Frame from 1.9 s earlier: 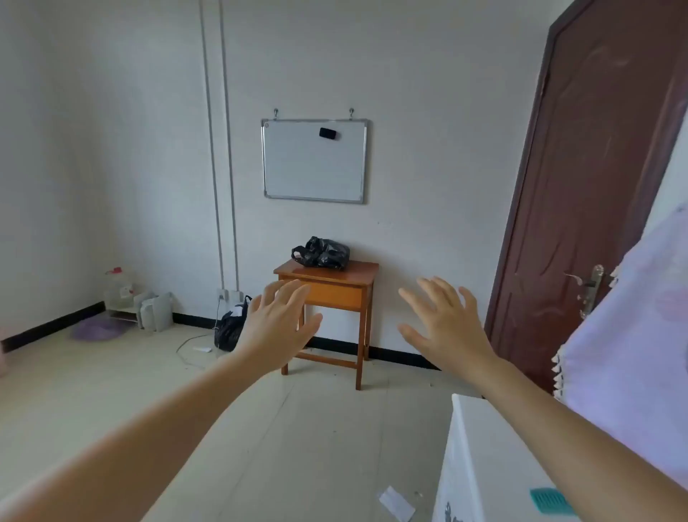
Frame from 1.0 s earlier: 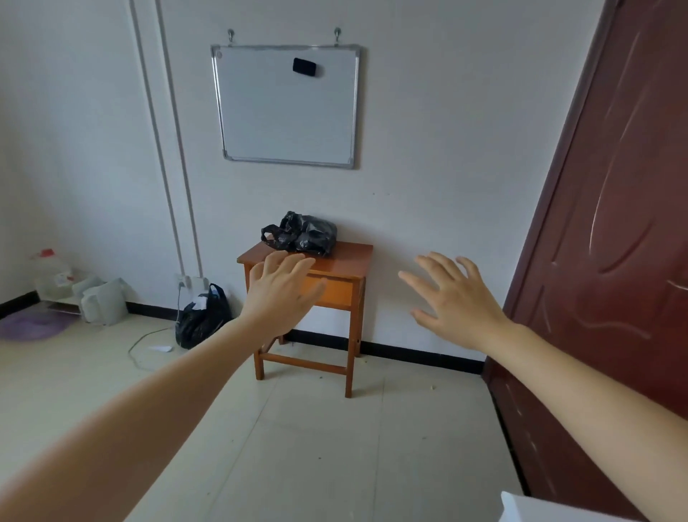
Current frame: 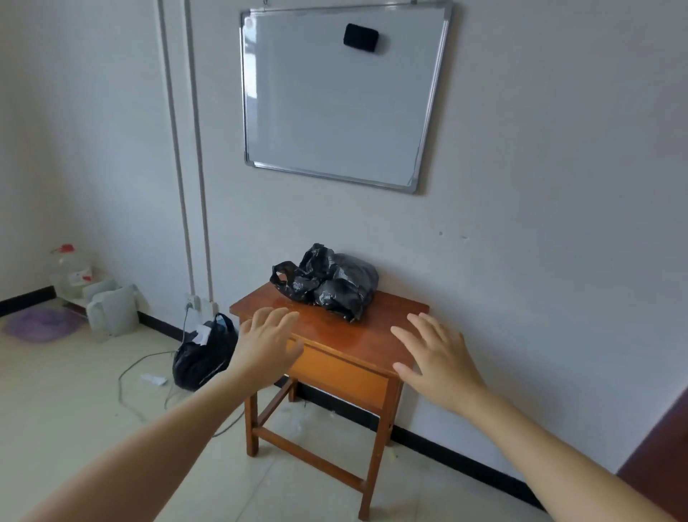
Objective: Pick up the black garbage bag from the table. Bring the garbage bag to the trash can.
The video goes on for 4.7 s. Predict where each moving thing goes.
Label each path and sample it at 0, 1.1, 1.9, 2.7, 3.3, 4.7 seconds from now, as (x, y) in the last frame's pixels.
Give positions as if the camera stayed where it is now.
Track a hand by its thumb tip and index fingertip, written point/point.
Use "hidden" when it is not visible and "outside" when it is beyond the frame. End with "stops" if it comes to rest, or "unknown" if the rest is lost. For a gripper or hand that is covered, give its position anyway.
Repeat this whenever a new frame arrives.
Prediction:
black garbage bag: (328, 282) (328, 282) (299, 279) (166, 379) (106, 365) outside
left hand: (302, 336)/(297, 308) (307, 302)/(307, 282) (272, 288)/(272, 285) (84, 401)/(79, 399) (18, 362)/(19, 362) outside
right hand: (394, 359)/(393, 322) (328, 309)/(321, 289) (336, 276)/(331, 272) (186, 318)/(183, 318) (132, 299)/(127, 299) outside

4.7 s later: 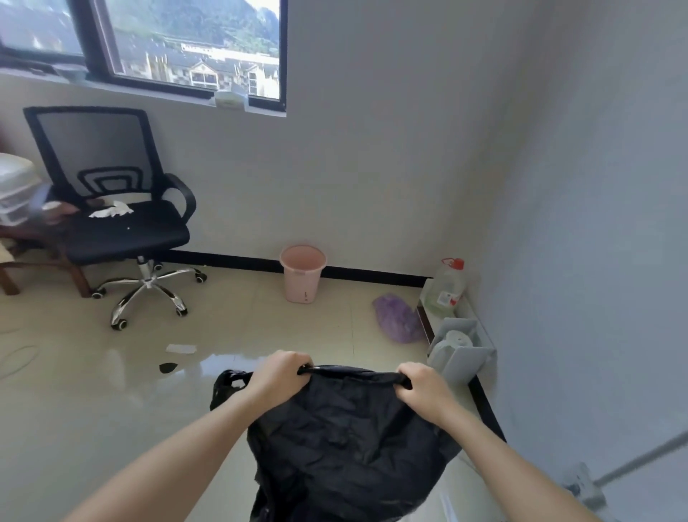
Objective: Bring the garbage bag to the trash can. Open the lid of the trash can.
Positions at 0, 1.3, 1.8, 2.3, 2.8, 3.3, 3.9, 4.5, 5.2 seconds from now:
black garbage bag: (344, 441) (304, 223) (293, 226) (290, 275) (296, 303) (295, 288) (296, 280) stops
pink ring lid of the trash can: (303, 258) (303, 258) (303, 258) (303, 258) (303, 258) (303, 258) (303, 258) (303, 258) (303, 235)
left hand: (303, 370)/(310, 370) (290, 223)/(290, 225) (280, 228)/(284, 230) (283, 280)/(284, 279) (282, 301)/(282, 302) (285, 286)/(284, 288) (282, 276)/(284, 264) stops
right hand: (395, 383)/(400, 387) (332, 236)/(332, 235) (318, 242)/(317, 243) (316, 291)/(316, 290) (317, 305)/(319, 303) (310, 283)/(314, 287) (301, 274)/(300, 270) (301, 269)/(299, 267) (307, 231)/(305, 229)

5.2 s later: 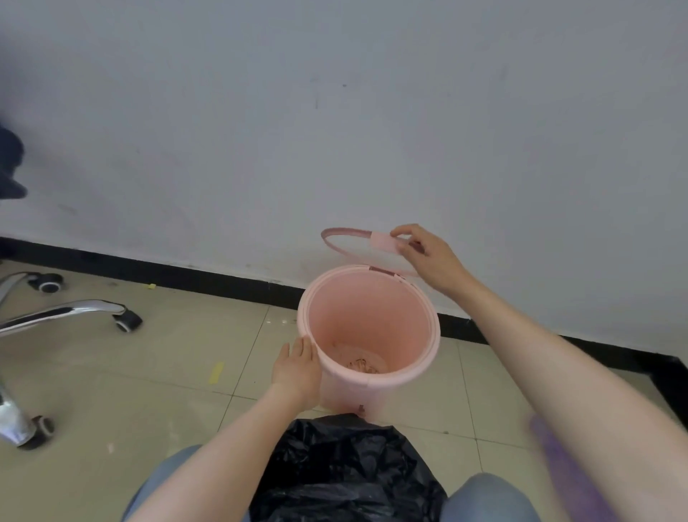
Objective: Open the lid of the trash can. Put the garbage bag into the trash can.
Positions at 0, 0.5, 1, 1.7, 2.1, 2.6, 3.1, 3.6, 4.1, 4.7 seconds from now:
black garbage bag: (349, 474) (349, 474) (349, 474) (326, 492) (348, 514) outside (510, 367) (399, 332) (389, 321) (383, 313)
pink ring lid of the trash can: (374, 251) (387, 220) (398, 211) stops
left hand: (306, 376)/(311, 334) (309, 370)/(313, 332) (317, 375)/(313, 333) (328, 480)/(312, 417) (326, 496)/(327, 502) (415, 482)/(403, 482) (457, 334)/(478, 307) (388, 356)/(377, 323) (338, 313)/(306, 291) (331, 284)/(319, 274)
right hand: (396, 241)/(387, 236) (410, 191)/(412, 180) (359, 354)/(354, 323) outside/(349, 470) (407, 512)/(396, 485) (472, 471)/(458, 453) (555, 371)/(549, 333) (445, 336)/(434, 311) (373, 340)/(375, 326) (398, 343)/(405, 320)

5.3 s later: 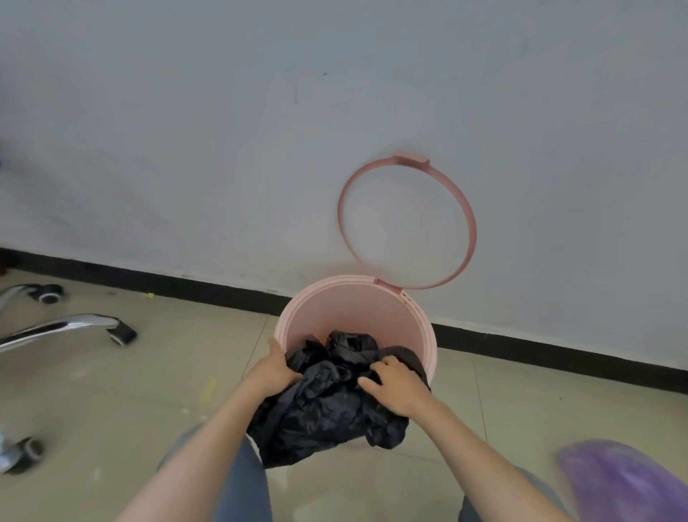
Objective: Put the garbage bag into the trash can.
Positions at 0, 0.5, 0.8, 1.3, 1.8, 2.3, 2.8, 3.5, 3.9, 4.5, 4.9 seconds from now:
black garbage bag: (333, 398) (346, 402) (343, 390) (356, 368) (352, 353) (359, 350) (348, 365) (360, 373) (360, 389) (365, 384) (347, 371)
left hand: (307, 371)/(267, 335) (318, 370)/(257, 342) (288, 401)/(289, 343) (317, 336)/(292, 283) (285, 366)/(295, 368) (252, 351)/(276, 334) (243, 392)/(252, 387) (270, 423)/(283, 412) (296, 504)/(286, 472) (350, 446)/(341, 409) (350, 458)/(347, 412)
right hand: (360, 376)/(372, 369) (395, 433)/(364, 393) (395, 370)/(373, 344) (437, 363)/(423, 324) (490, 344)/(500, 322) (451, 348)/(449, 341) (443, 406)/(433, 402) (453, 450)/(423, 435) (453, 466)/(434, 451) (436, 394)/(432, 375) (422, 326)/(433, 308)

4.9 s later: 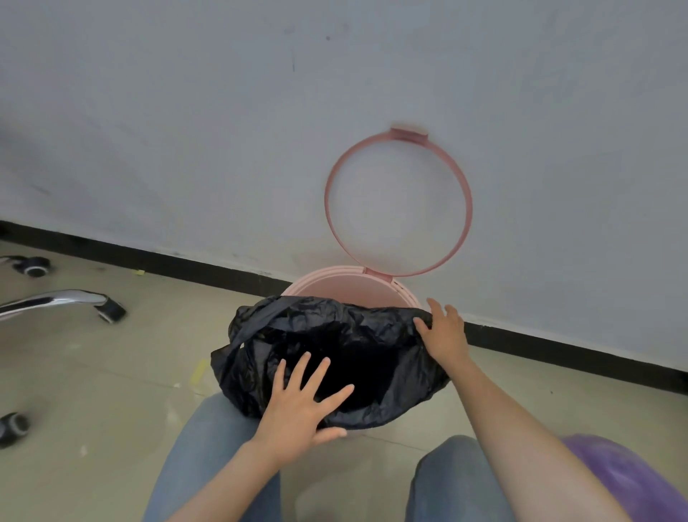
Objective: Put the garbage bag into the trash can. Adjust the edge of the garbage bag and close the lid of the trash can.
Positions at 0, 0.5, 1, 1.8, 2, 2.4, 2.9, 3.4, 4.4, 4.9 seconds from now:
black garbage bag: (339, 361) (337, 360) (333, 365) (363, 403) (366, 410) (367, 415) (362, 414) (359, 401) (363, 398) (368, 402)
pink trash can: (349, 293) (349, 293) (349, 293) (357, 314) (359, 317) (356, 328) (354, 323) (350, 304) (358, 387) (364, 393)
left hand: (337, 449)/(337, 402) (343, 448)/(339, 406) (298, 344)/(275, 311) (292, 331)/(300, 347) (287, 334)/(304, 354) (306, 357)/(321, 338) (293, 331)/(294, 327) (294, 317)/(288, 330) (302, 296)/(300, 300) (344, 324)/(319, 302)
right hand: (418, 317)/(430, 300) (401, 365)/(422, 334) (408, 358)/(410, 313) (438, 396)/(425, 340) (431, 397)/(431, 343) (420, 337)/(412, 316) (428, 326)/(423, 327) (420, 306)/(420, 313) (407, 325)/(416, 312) (403, 344)/(411, 307)

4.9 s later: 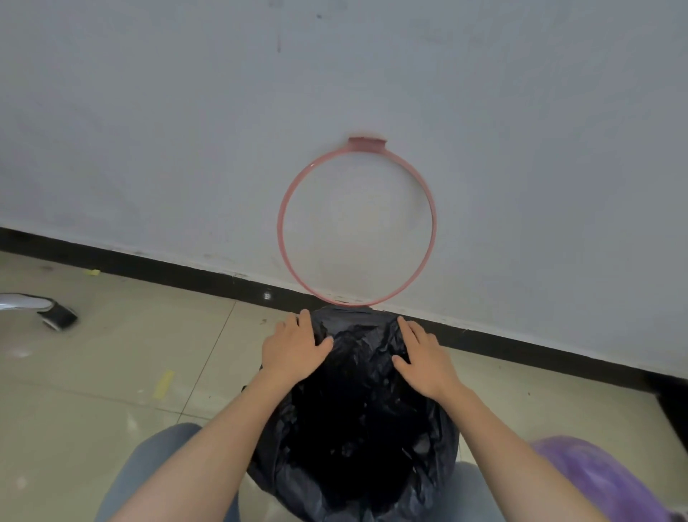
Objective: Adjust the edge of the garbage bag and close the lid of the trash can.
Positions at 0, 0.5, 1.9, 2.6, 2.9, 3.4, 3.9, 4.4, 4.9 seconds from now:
black garbage bag: (355, 418) (350, 420) (365, 417) (371, 418) (374, 419) (374, 418) (376, 419) (364, 416) (345, 358)
pink ring lid of the trash can: (357, 226) (357, 226) (357, 226) (357, 226) (357, 226) (357, 226) (365, 231) (358, 225) (352, 327)
pink trash can: (355, 414) (350, 424) (368, 423) (369, 423) (372, 423) (376, 423) (377, 424) (365, 419) (346, 362)
left hand: (329, 333)/(302, 309) (281, 372)/(253, 340) (284, 411)/(264, 355) (288, 410)/(267, 354) (287, 410)/(268, 353) (285, 409)/(269, 353) (285, 410)/(269, 353) (269, 399)/(251, 337) (293, 340)/(267, 299)
right hand: (392, 353)/(400, 315) (397, 409)/(391, 376) (384, 431)/(380, 409) (360, 417)/(341, 408) (344, 399)/(322, 377) (384, 447)/(391, 423) (420, 257)/(436, 244) (407, 250)/(422, 242) (412, 358)/(398, 360)

